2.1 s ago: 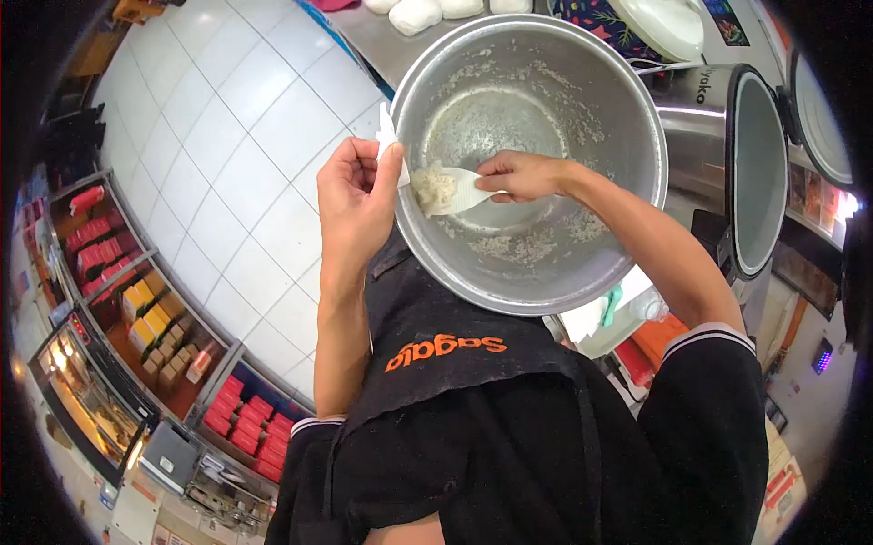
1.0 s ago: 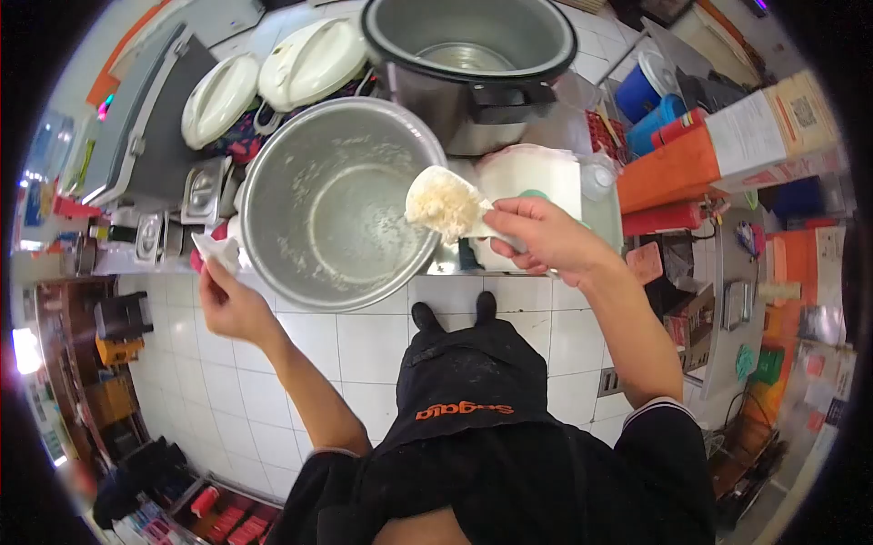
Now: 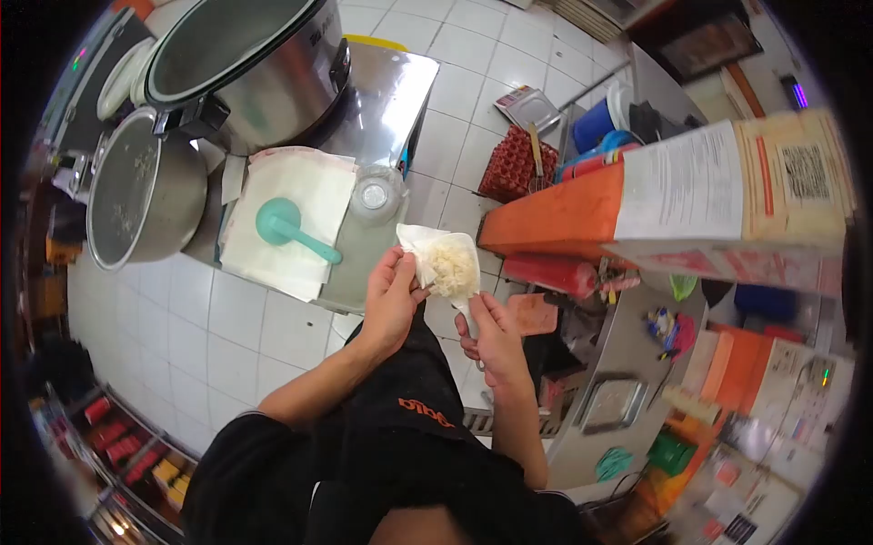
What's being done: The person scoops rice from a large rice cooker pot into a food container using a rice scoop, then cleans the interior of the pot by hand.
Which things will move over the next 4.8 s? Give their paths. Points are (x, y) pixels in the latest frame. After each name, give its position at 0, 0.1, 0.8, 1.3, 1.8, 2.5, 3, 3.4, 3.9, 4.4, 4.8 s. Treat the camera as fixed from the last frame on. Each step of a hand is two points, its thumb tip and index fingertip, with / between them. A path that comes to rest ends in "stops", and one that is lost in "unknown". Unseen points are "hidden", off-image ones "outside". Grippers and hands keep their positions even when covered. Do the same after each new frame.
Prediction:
white rice paddle: (454, 272) (474, 252) (576, 111) (583, 26) outside outside outside outside (373, 2) (392, 19) hidden
white paper tissue: (415, 245) (437, 224) (554, 90) (562, 17) outside (464, 90) (450, 56) (454, 48) (458, 57) (527, 143) (478, 205)
clump of leftover rice: (449, 267) (468, 246) (572, 108) (579, 24) outside outside outside hidden hidden hidden hidden
left hand: (407, 252)/(419, 247) (429, 231)/(440, 226) (552, 91)/(555, 96) (557, 14)/(562, 21) outside (466, 88)/(466, 91) (454, 52)/(456, 57) (458, 42)/(458, 49) (462, 56)/(463, 60) (532, 150)/(523, 147) (483, 214)/(478, 206)
right hand: (470, 297)/(459, 301) (499, 269)/(482, 278) (590, 119)/(576, 134) (593, 30)/(585, 38) outside outside outside outside (409, 0)/(406, 1) (400, 20)/(402, 23) unknown

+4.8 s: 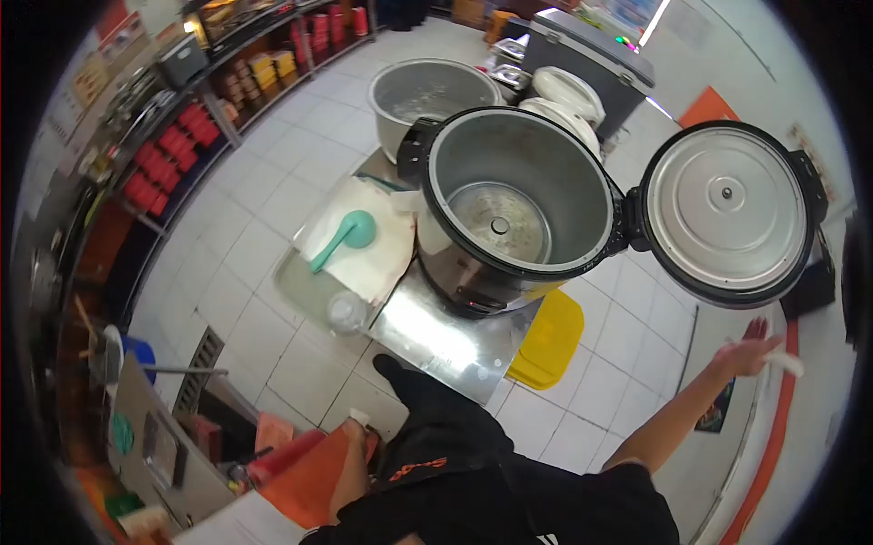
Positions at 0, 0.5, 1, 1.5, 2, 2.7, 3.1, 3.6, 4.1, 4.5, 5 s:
white rice paddle: (783, 361) (821, 299) (528, 194) (439, 214) (350, 170) (405, 83) (432, 103) (397, 112) (396, 106) (475, 108) (468, 98)
white paper tissue: (359, 417) (285, 378) (234, 328) (233, 217) (270, 164) (419, 54) (421, 68) stops
steel rice cooker lid: (727, 211) (733, 199) (595, 131) (537, 177) (546, 199) stops
left hand: (348, 418)/(359, 417) (281, 362)/(290, 368) (230, 327)/(236, 332) (228, 216)/(232, 218) (269, 159)/(271, 164) (420, 46)/(423, 55) (428, 62)/(434, 69) (422, 69)/(423, 71) (422, 66)/(420, 66) stops
right hand: (781, 333)/(773, 328) (798, 263)/(790, 275) (536, 186)/(553, 169) (440, 218)/(446, 210) (321, 174)/(333, 180) (388, 86)/(404, 91) (419, 103)/(419, 110) (396, 112)/(394, 120) (398, 105)/(394, 112) (465, 105)/(467, 114) (466, 94)/(465, 103)

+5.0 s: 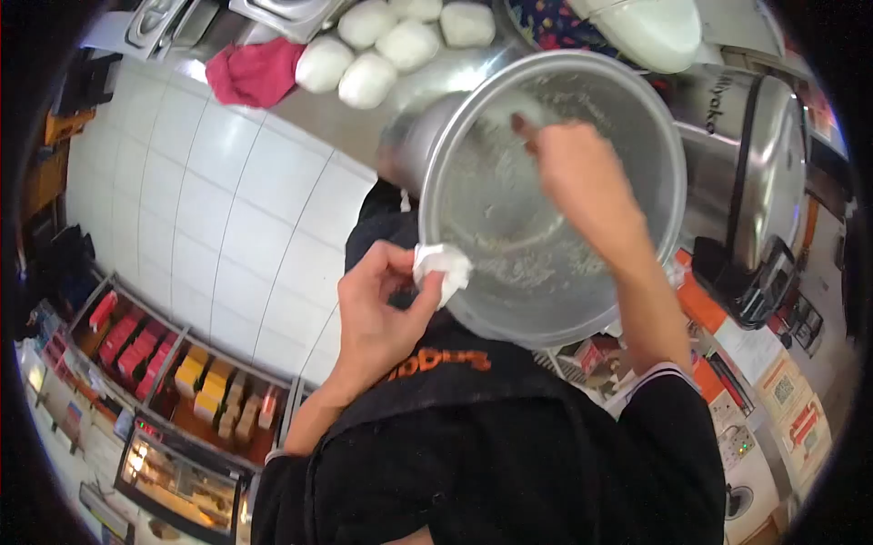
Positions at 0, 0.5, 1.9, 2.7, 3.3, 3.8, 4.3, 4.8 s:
white rice paddle: (513, 114) (485, 137) (455, 134) (500, 164) (495, 223) (448, 188) (547, 183) (510, 251)
white paper tissue: (443, 268) (436, 269) (432, 263) (427, 261) (422, 260) (421, 256) stops
large metal inner pot: (550, 196) (545, 190) (538, 192) stops
left hand: (437, 272)/(420, 266) (434, 271)/(415, 264) (426, 258)/(407, 255) (425, 261)/(408, 256) (417, 263)/(398, 259) (415, 255)/(395, 250) stops
right hand: (530, 126)/(526, 126) (521, 142)/(513, 136) (474, 165)/(471, 151) (514, 213)/(510, 195) (528, 254)/(513, 249) (480, 216)/(471, 201) (557, 210)/(550, 191) (524, 280)/(519, 258)

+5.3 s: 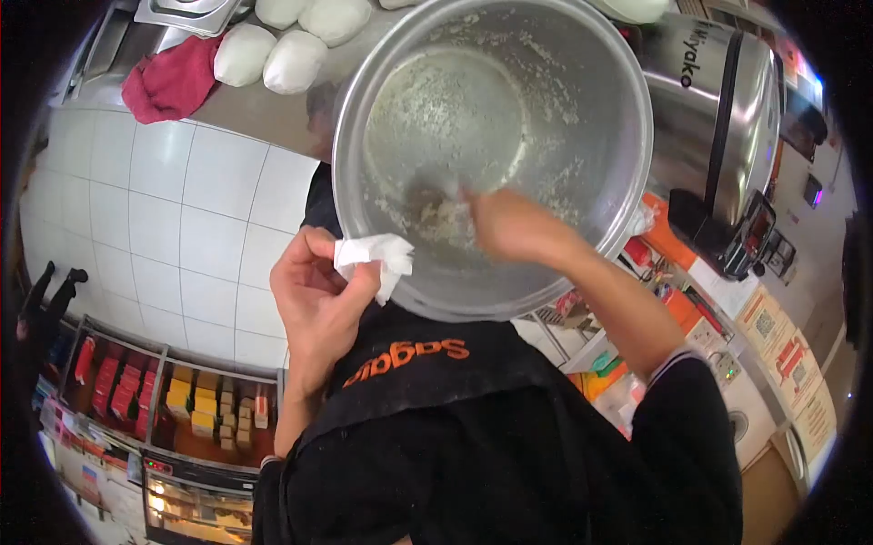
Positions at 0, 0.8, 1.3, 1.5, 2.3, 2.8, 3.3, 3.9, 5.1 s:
white rice paddle: (454, 195) (447, 214) (441, 209) (427, 211) (425, 222) (401, 166) (410, 206) (569, 223) (647, 266)
white paper tissue: (377, 260) (372, 264) (371, 258) (368, 257) (369, 257) (369, 258) (368, 261) (344, 209) (381, 190)
large metal inner pot: (491, 157) (487, 168) (501, 164) (502, 168) (501, 172) (504, 173) (517, 181) (517, 162) (580, 227)
left hand: (372, 256)/(346, 259) (368, 263)/(341, 261) (360, 260)/(346, 257) (360, 258)/(346, 255) (359, 257)/(343, 251) (360, 258)/(344, 254) (362, 259)/(350, 256) (324, 207)/(326, 203) (381, 209)/(335, 213)
right hand: (484, 221)/(478, 212) (481, 234)/(479, 230) (455, 207)/(470, 215) (446, 212)/(453, 217) (446, 214)/(453, 235) (430, 175)/(433, 167) (440, 212)/(438, 192) (591, 259)/(585, 257) (639, 295)/(634, 276)

